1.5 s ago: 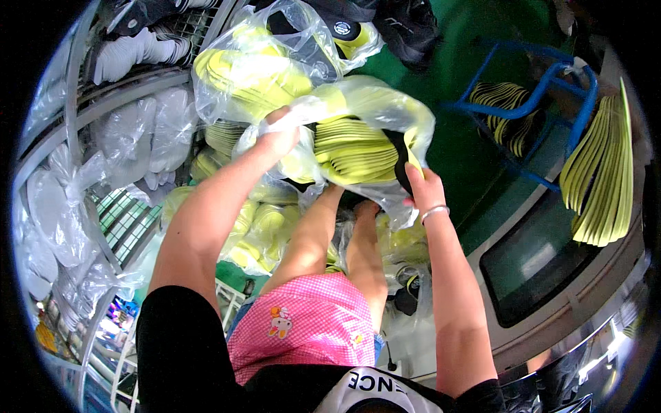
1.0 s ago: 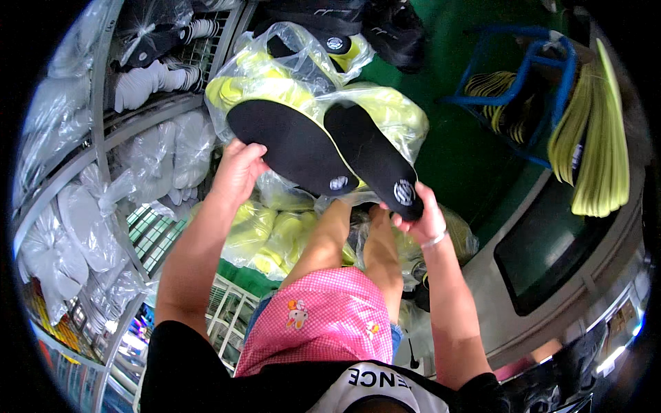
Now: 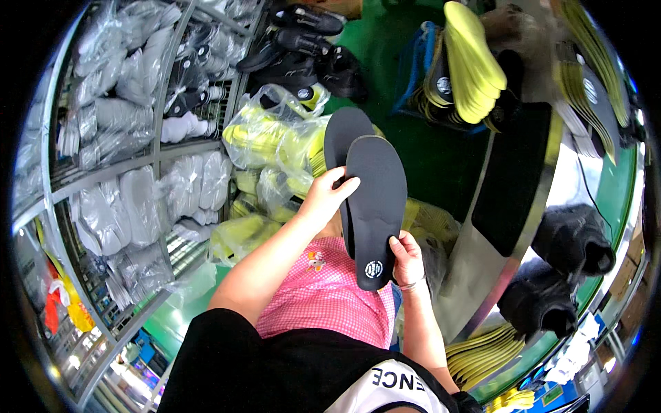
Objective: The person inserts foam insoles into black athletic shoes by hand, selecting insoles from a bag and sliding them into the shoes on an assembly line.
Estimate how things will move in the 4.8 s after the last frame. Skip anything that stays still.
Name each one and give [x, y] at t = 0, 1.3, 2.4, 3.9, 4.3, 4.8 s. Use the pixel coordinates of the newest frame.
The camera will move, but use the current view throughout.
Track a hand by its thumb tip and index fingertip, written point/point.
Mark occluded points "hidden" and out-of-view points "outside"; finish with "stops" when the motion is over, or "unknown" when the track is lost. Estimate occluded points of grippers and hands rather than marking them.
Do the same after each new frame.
black insole with yellow underside: [375, 210] [533, 309] [549, 333] [558, 277] [561, 279] [563, 295]
black insole with yellow underside: [343, 155] [486, 390] [504, 384] stops
left hand: [354, 179]/[351, 165] [539, 307]/[548, 287] [567, 247]/[581, 212] [586, 269]/[577, 256] stops
right hand: [396, 239]/[392, 230] [469, 397]/[481, 400] [536, 351]/[537, 351] [563, 268]/[556, 273] [565, 268]/[566, 270] [557, 306]/[551, 315]

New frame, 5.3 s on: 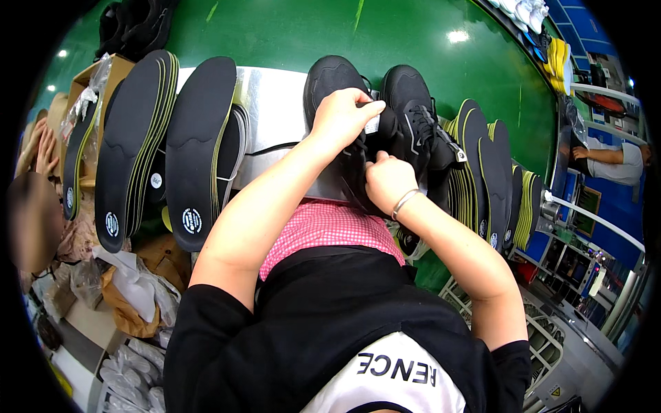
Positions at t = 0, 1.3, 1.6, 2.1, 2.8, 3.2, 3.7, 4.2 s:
black insole with yellow underside: [376, 165] hidden hidden hidden hidden hidden [365, 182] hidden
black athletic shoe: [341, 126] [356, 109] [356, 117] [350, 117] [346, 124] [310, 161] [310, 161] [329, 123]
crumpled white paper wad: hidden hidden hidden hidden hidden [390, 157] [74, 125] hidden
left hand: [380, 107]/[367, 109] [390, 149]/[389, 126] [374, 150]/[382, 131] [373, 153]/[379, 138] [378, 154]/[380, 133] [380, 155]/[381, 135] [70, 138]/[57, 143] [379, 148]/[382, 135]
right hand: [373, 177]/[374, 174] [346, 153]/[344, 139] [345, 163]/[341, 143] [343, 149]/[342, 134] [360, 181]/[351, 170] [398, 169]/[405, 128] [389, 197]/[381, 182] [344, 157]/[345, 147]

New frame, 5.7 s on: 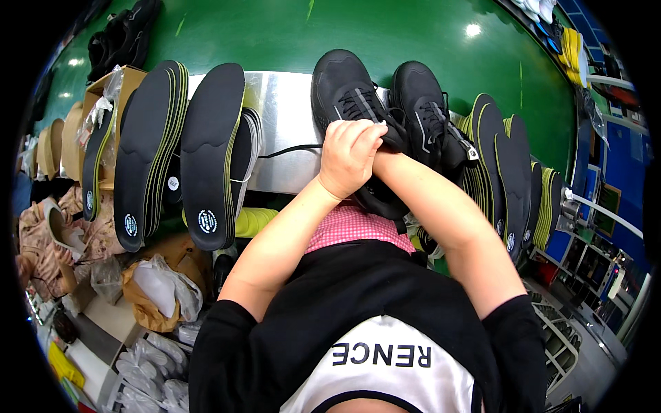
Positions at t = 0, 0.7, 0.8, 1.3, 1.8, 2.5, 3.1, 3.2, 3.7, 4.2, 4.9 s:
black insole with yellow underside: hidden [364, 175] [365, 178] [325, 178] stops
black insole with yellow underside: [511, 191] [511, 191] [511, 191] [508, 184] [493, 259] [446, 204] [452, 201] [452, 201] [452, 201] [452, 201] [446, 186]
black athletic shoe: [353, 116] [352, 115] [356, 115] [332, 121] stops
black athletic shoe: [429, 119] [429, 119] [429, 119] [429, 119] [425, 143] [415, 135] [410, 134] [422, 135] [418, 135] [423, 133] [416, 137]
left hand: [379, 141]/[383, 129] [374, 140]/[378, 121] [365, 145]/[376, 126] [448, 189]/[464, 152] [450, 117]/[441, 112] [442, 116]/[434, 114] [437, 118]/[429, 114] [441, 118]/[433, 114] [446, 119]/[438, 115] [448, 119]/[440, 117] [443, 118]/[434, 120]
right hand: [351, 149]/[351, 135] [376, 220]/[364, 183] [369, 222]/[362, 183] [496, 193]/[513, 194] [488, 238]/[481, 248] [440, 214]/[462, 193] [497, 246]/[513, 210] [539, 353]/[568, 328] [571, 379]/[607, 363] [564, 353]/[605, 307] [450, 215]/[460, 211]

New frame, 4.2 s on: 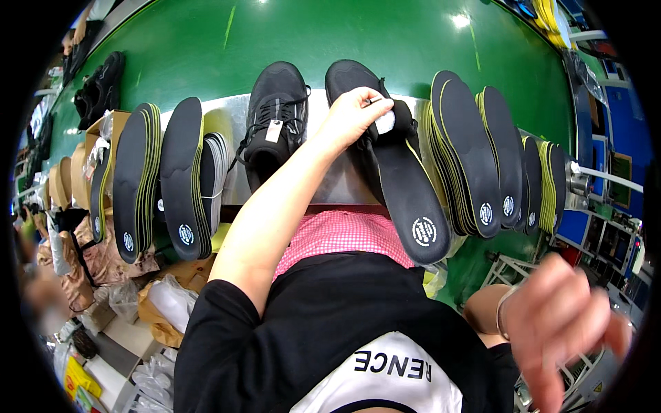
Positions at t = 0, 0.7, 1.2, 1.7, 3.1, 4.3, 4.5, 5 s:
black insole with yellow underside: [406, 186] [402, 174] [395, 158] [412, 194] [483, 166] [483, 166] [483, 166] [507, 171]
black athletic shoe: [370, 124] [367, 131] [368, 130] [373, 134] [360, 130] [372, 144] stops
left hand: [388, 104]/[384, 104] [387, 104]/[381, 109] [386, 104]/[381, 109] [382, 103]/[375, 109] [381, 146]/[380, 124] [87, 173]/[75, 181] [185, 123]/[172, 109] [393, 164]/[383, 116]
right hand: [532, 379]/[605, 302] [411, 204]/[425, 198] [399, 176]/[402, 174] [424, 200]/[436, 200] [366, 153]/[366, 149] [463, 140]/[466, 117] [471, 181]/[489, 163] [475, 176]/[494, 166]

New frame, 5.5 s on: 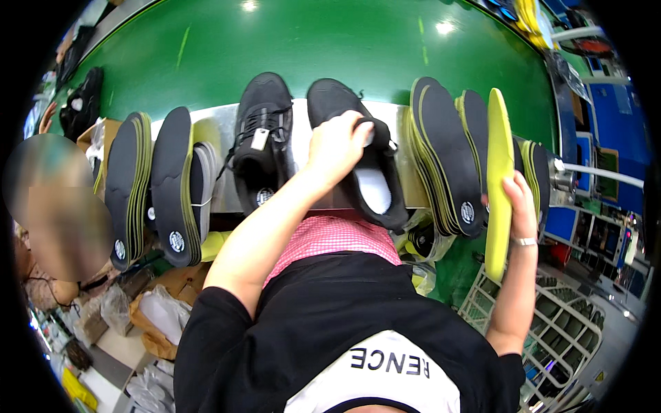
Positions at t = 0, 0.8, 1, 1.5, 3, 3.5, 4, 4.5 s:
black insole with yellow underside: [500, 186] [347, 190] [346, 187] [376, 164] hidden [383, 175] hidden hidden
black athletic shoe: [261, 141] [261, 141] [261, 141] [261, 141] [261, 141] [261, 141] [266, 153] [303, 84]
black athletic shoe: [356, 153] [352, 145] [353, 145] [349, 136] [344, 123] [345, 135] [352, 132] [294, 29]
left hand: [372, 126]/[362, 119] [367, 119]/[358, 119] [370, 121]/[360, 121] [362, 123]/[355, 120] [362, 134]/[357, 121] [363, 133]/[359, 122] [250, 179]/[217, 158] [265, 187]/[249, 167]
right hand: [499, 185]/[495, 185] [383, 234]/[406, 205] [399, 221]/[412, 220] [367, 183]/[370, 179] [331, 147]/[329, 141] [364, 220]/[369, 200] [324, 183]/[347, 163] [304, 52]/[334, 56]

